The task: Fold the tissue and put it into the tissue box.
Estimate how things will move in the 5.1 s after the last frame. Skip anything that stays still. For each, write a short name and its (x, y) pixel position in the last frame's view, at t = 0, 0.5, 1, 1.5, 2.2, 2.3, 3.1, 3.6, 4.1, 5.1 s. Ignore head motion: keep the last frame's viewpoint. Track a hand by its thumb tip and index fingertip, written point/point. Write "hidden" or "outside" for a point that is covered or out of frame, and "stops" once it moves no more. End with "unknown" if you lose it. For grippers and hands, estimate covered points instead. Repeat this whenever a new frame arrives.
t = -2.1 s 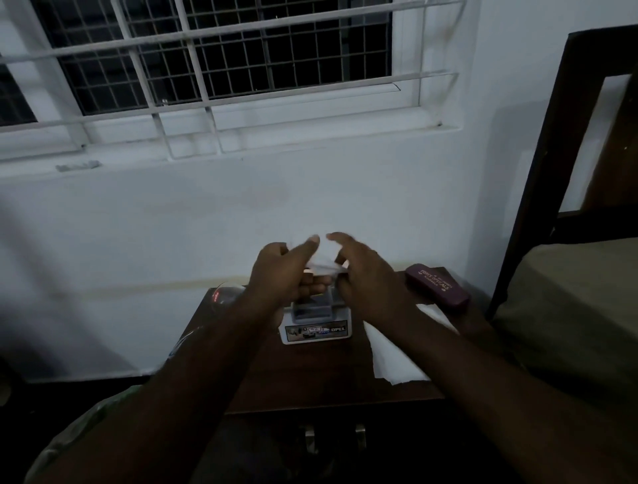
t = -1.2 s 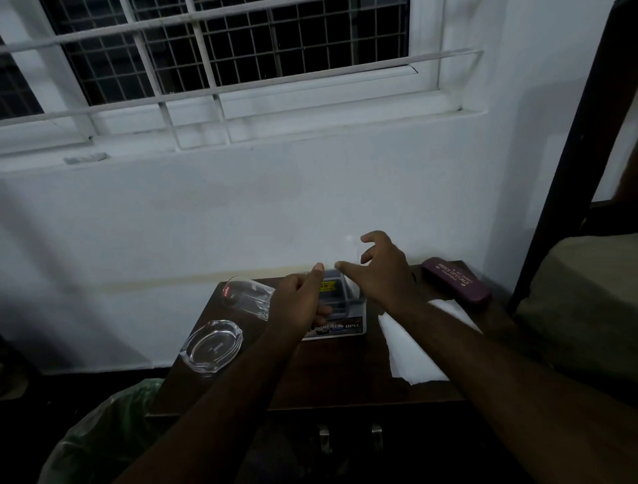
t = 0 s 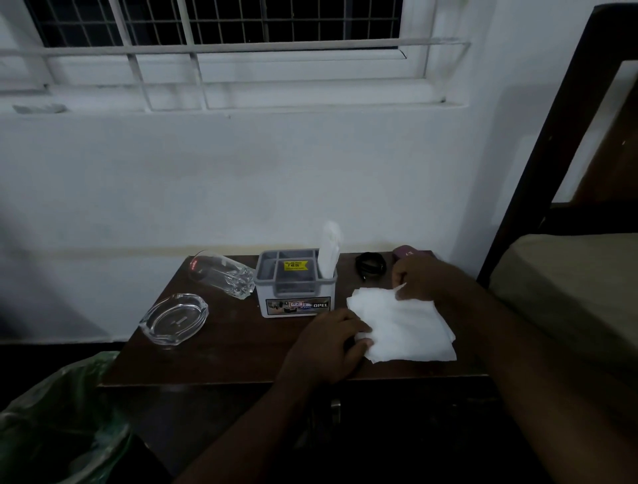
white tissue: (403, 325) (404, 332) (401, 335) (411, 343) (361, 281) (348, 271) (274, 198) (286, 213) (288, 221) (292, 231)
left hand: (372, 337)/(372, 325) (372, 340)/(356, 320) (368, 342)/(369, 321) (374, 335)/(369, 333) (353, 277)/(343, 262) (339, 260)/(331, 251) (278, 233)/(284, 222) (280, 240)/(286, 233) (280, 247)/(287, 233) (277, 240)/(290, 233)
right hand: (399, 296)/(398, 289) (414, 315)/(409, 306) (414, 351)/(406, 345) (402, 333)/(395, 318) (360, 295)/(354, 234) (346, 316)/(335, 224) (278, 212)/(283, 190) (302, 217)/(299, 200) (300, 248)/(299, 216) (298, 239)/(292, 218)

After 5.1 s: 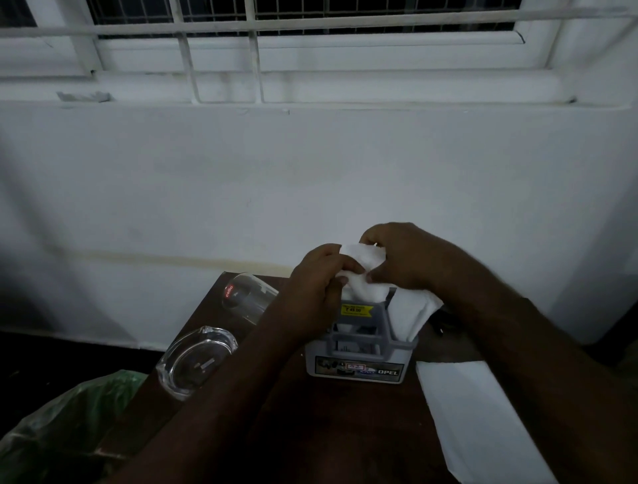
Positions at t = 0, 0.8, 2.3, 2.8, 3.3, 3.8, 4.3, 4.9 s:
white tissue: (363, 271) (365, 254) stops
white tissue: (480, 423) (480, 423) (510, 425) (489, 405) (321, 272) (352, 264) (321, 275) (335, 247)
left hand: (337, 277)/(354, 269) (490, 392)/(500, 391) (488, 439)/(466, 434) (457, 443)/(473, 446) (327, 257)/(334, 252) (301, 281)/(312, 284) (287, 300)/(300, 289) (315, 416)/(319, 320)
right hand: (364, 277)/(357, 246) (504, 293)/(479, 284) (528, 424)/(505, 392) (503, 408)/(501, 399) (284, 344)/(303, 184) (332, 273)/(357, 215) (303, 290)/(328, 250) (356, 428)/(401, 320)

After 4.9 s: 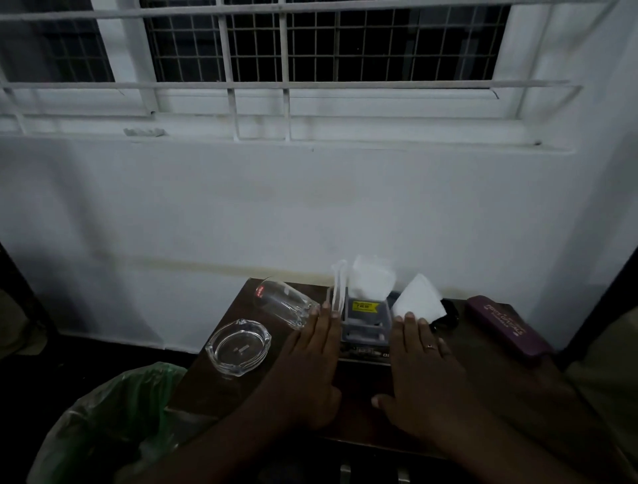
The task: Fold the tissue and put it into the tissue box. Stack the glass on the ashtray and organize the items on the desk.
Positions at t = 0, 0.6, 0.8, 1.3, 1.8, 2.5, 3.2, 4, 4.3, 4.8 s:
grey plastic tissue box: (365, 327) (367, 294) (369, 291) stops
clear drinking glass with red sticker: (287, 302) (287, 302) (287, 302) (287, 302) (287, 302) (283, 295) (293, 264) (290, 271) stops
clear glass ashtray: (239, 346) (239, 346) (239, 346) (239, 346) (241, 345) (255, 339) (288, 295) stops
maroon glasses case: (507, 326) (507, 326) (507, 326) (507, 326) (507, 326) (507, 326) (507, 326) (507, 326) (507, 326) (490, 312)
left hand: (334, 383)/(338, 310) (343, 334)/(343, 277) (345, 329)/(345, 275) (334, 310)/(327, 270) (247, 381)/(219, 312) (258, 369)/(237, 313) (308, 307)/(263, 279) (309, 301)/(271, 280) (306, 298)/(289, 285) (311, 323)/(277, 284)
right hand: (366, 391)/(400, 310) (381, 329)/(399, 278) (384, 327)/(401, 276) (373, 333)/(391, 269) (304, 318)/(315, 292) (267, 302)/(292, 275) (278, 280)/(304, 249) (273, 284)/(304, 253) (283, 284)/(324, 249) (484, 307)/(496, 290)

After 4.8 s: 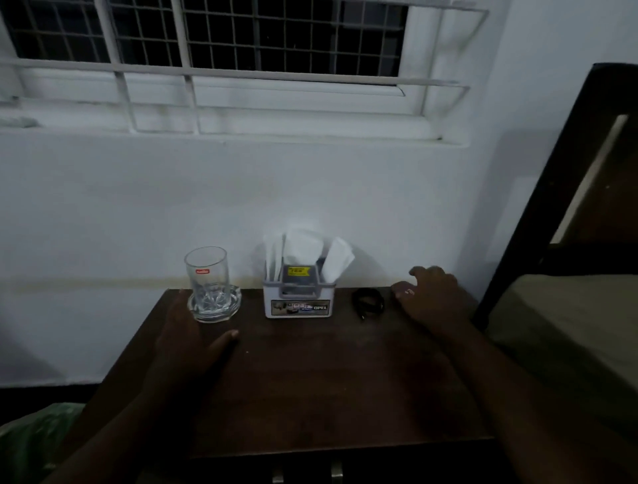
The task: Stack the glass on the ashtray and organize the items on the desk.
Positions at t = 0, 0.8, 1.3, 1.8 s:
maroon glasses case: (410, 296) (388, 298) (386, 299) (382, 299)
right hand: (404, 293)/(414, 275) (375, 308)/(390, 288) (365, 314)/(385, 287) (363, 317)/(387, 291)

